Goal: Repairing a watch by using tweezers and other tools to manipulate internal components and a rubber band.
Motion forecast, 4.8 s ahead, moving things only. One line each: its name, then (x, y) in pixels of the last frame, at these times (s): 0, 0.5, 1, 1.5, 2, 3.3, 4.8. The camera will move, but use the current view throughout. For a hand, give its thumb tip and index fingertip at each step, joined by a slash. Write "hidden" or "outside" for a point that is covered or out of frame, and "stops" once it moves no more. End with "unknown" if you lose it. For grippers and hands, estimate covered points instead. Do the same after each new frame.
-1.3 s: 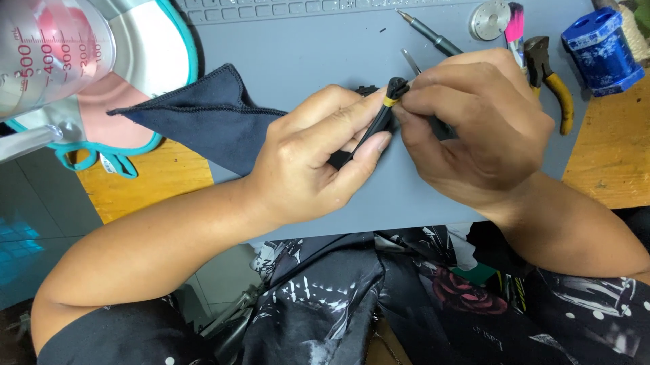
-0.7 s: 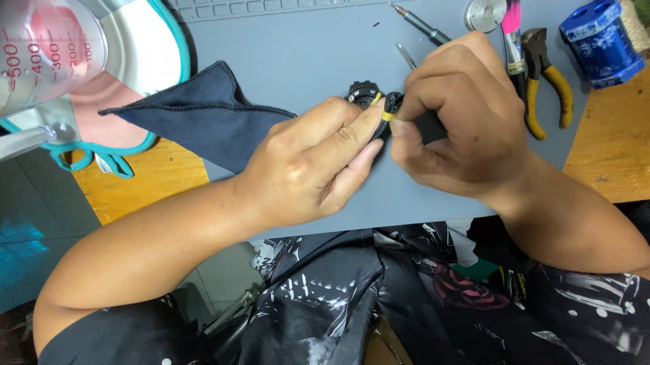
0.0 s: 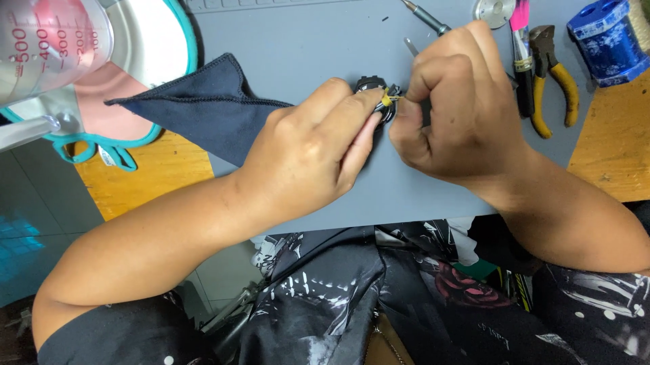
black watch strap: (386, 105) (368, 115) (379, 138) (375, 129) (369, 115) (365, 87) (376, 99)
yellow rubber band: (388, 100) (399, 106) (401, 132) (405, 128) (405, 122) (422, 87) hidden
left hand: (376, 117)/(383, 93) (366, 115)/(363, 123) (373, 135)/(366, 146) (368, 121)/(364, 140) (356, 108)/(369, 117) (355, 84)/(373, 99) (374, 101)/(376, 84)
right hand: (413, 88)/(425, 90) (436, 97)/(450, 104) (423, 120)/(443, 101) (440, 130)/(447, 102) (435, 123)/(457, 134) (489, 152)/(455, 142) (388, 112)/(399, 90)

